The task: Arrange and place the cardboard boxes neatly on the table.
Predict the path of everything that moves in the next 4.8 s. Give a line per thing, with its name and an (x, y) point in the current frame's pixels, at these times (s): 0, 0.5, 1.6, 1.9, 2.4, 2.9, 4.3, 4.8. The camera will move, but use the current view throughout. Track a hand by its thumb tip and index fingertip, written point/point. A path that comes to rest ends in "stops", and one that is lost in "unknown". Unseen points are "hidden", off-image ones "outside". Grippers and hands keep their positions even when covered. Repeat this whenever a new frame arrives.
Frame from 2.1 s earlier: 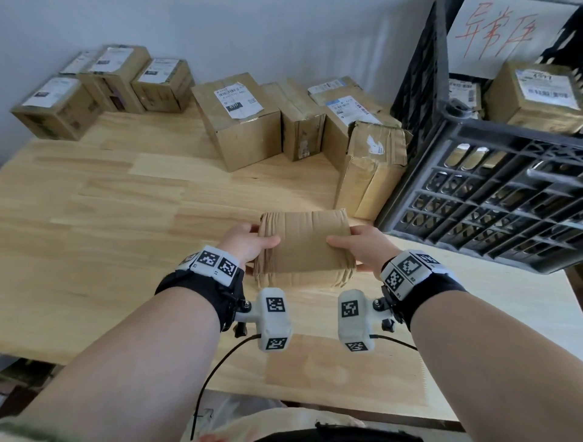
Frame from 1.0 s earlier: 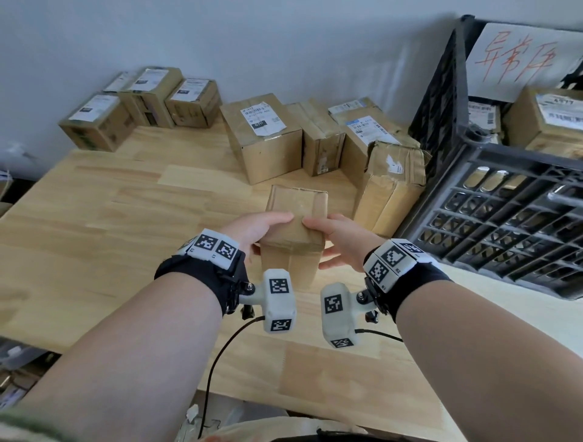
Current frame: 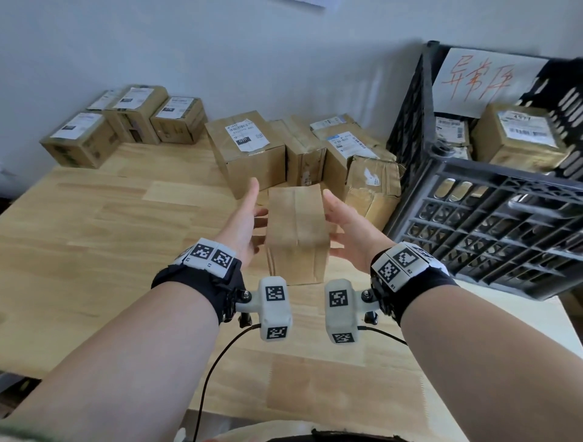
small creased cardboard box with red-marked label: (297, 234) (299, 243) (265, 247) (256, 258) (251, 254) (166, 213) (106, 140) (109, 141)
left hand: (259, 176)/(278, 212) (298, 218)/(278, 225) (227, 241)/(211, 232) (204, 253)/(208, 262) (212, 249)/(216, 255) (117, 189)/(124, 197) (64, 143)/(72, 138) (58, 144)/(69, 140)
right hand: (319, 193)/(320, 208) (312, 219)/(317, 230) (310, 239)/(316, 246) (285, 265)/(298, 231) (266, 278)/(269, 218) (156, 226)/(190, 188) (90, 155)/(106, 149) (95, 152)/(112, 151)

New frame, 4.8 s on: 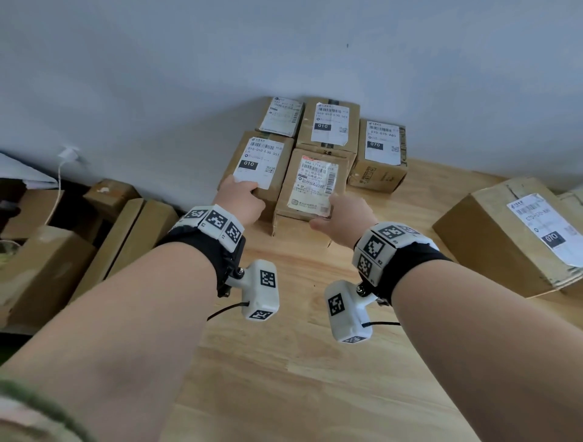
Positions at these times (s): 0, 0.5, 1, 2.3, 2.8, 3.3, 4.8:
large stained cardboard box with 070 label: (515, 237) (515, 237) (511, 236) (492, 307) (501, 321) (500, 323) (572, 295)
left hand: (255, 200)/(257, 187) (338, 213)/(340, 219) (485, 258)/(486, 261) (543, 354)/(490, 341) (555, 407)/(494, 374) (558, 418)/(490, 373) outside/(565, 301)
right hand: (310, 219)/(328, 216) (406, 232)/(416, 215) outside/(574, 244) outside outside outside outside

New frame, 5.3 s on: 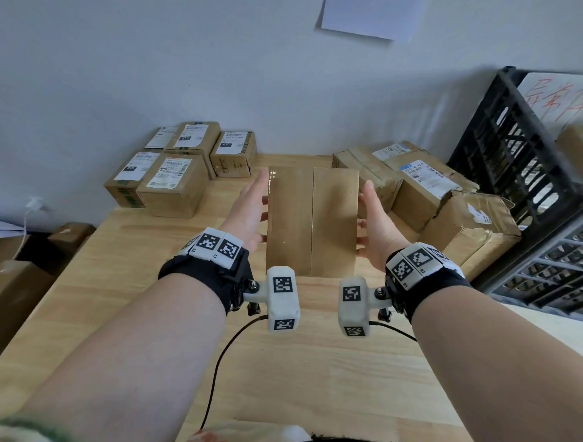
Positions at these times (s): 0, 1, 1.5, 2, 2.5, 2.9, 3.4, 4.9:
large stained cardboard box with 070 label: (312, 221) (299, 223) (279, 213) (277, 225) (280, 227) (292, 232) (295, 240) (299, 248)
left hand: (270, 161)/(269, 178) (277, 217)/(267, 207) (233, 197)/(237, 216) (229, 202)/(228, 228) (219, 188)/(232, 212) (240, 184)/(240, 196) (275, 239)/(242, 215) (277, 222)/(252, 230)
right hand: (365, 179)/(348, 197) (342, 187)/(332, 193) (283, 228)/(321, 205) (296, 240)/(326, 222) (298, 220)/(325, 209) (319, 199)/(346, 194) (309, 225)/(343, 209) (325, 221)/(345, 227)

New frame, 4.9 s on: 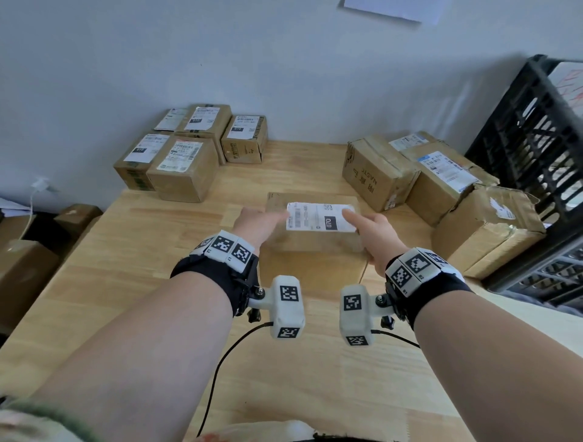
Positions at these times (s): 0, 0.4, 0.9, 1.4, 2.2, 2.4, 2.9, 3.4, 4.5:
large stained cardboard box with 070 label: (314, 237) (312, 245) (314, 246) (315, 234) (316, 237) (316, 238) (315, 233) (318, 243) (289, 219)
left hand: (294, 210)/(266, 217) (290, 238)/(273, 241) (292, 242)/(279, 245) (288, 190)/(262, 212) (292, 224)/(268, 226) (292, 222)/(269, 223) (276, 173)/(260, 198) (286, 229)/(266, 238) (246, 233)/(222, 200)
right hand: (342, 210)/(361, 217) (330, 244)/(346, 249) (324, 246)/(340, 242) (336, 198)/(356, 210) (328, 224)/(358, 218) (329, 224)/(353, 218) (345, 193)/(357, 200) (341, 232)/(363, 234) (332, 203)/(343, 206)

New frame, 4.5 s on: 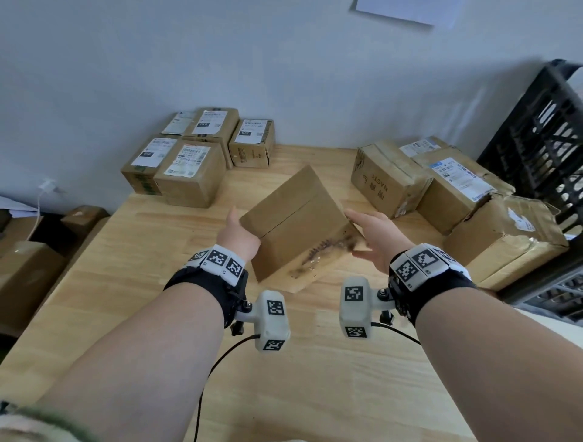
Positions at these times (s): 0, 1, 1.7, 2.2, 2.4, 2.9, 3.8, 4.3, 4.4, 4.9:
large stained cardboard box with 070 label: (299, 228) (320, 240) (319, 242) (325, 232) (331, 207) (330, 216) (331, 235) (332, 234) (331, 234) (329, 238)
left hand: (255, 242)/(230, 208) (309, 221)/(291, 227) (316, 221)/(283, 226) (319, 191)/(299, 213) (301, 158)/(294, 186) (293, 157)/(282, 187) (318, 212)/(307, 228) (317, 213)/(305, 228) (317, 212)/(305, 229) (308, 222)/(301, 242)
right hand: (344, 213)/(354, 215) (317, 224)/(346, 188) (318, 225)/(364, 198) (338, 198)/(364, 199) (361, 162)/(374, 190) (377, 164)/(379, 191) (339, 215)/(373, 224) (341, 214)/(374, 220) (342, 214)/(375, 220) (349, 223)/(366, 230)

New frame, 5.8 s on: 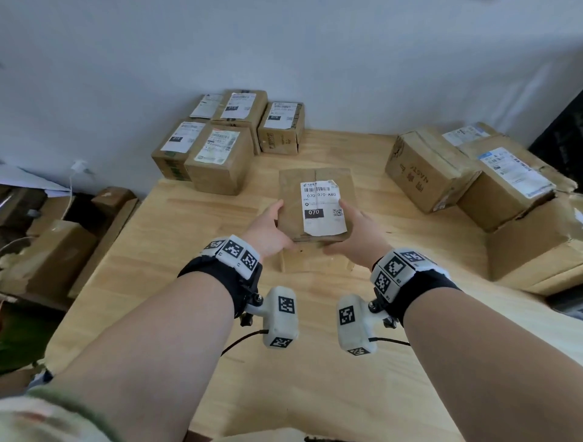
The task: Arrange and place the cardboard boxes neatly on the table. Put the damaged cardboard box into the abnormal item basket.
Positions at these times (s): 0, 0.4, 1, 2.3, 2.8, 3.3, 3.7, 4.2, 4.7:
large stained cardboard box with 070 label: (316, 214) (328, 175) (327, 135) (324, 128) stops
narrow taped cardboard box printed NASTC: (431, 169) (431, 169) (431, 169) (424, 167) (432, 167) (429, 167) (415, 175) (376, 241) (378, 262)
left hand: (298, 254)/(279, 204) (290, 191)/(281, 170) (255, 140)/(254, 118) (345, 152)/(346, 158) (407, 196)/(401, 200) (386, 205)/(382, 211) (367, 217)/(361, 226) (356, 247)/(345, 250) (353, 269)/(340, 267)
right hand: (319, 253)/(339, 198) (318, 203)/(345, 166) (345, 158)/(345, 124) (443, 177)/(451, 159) (439, 198)/(460, 189) (425, 181)/(444, 167) (428, 199)/(445, 186) (411, 262)/(412, 257) (408, 290)/(401, 295)

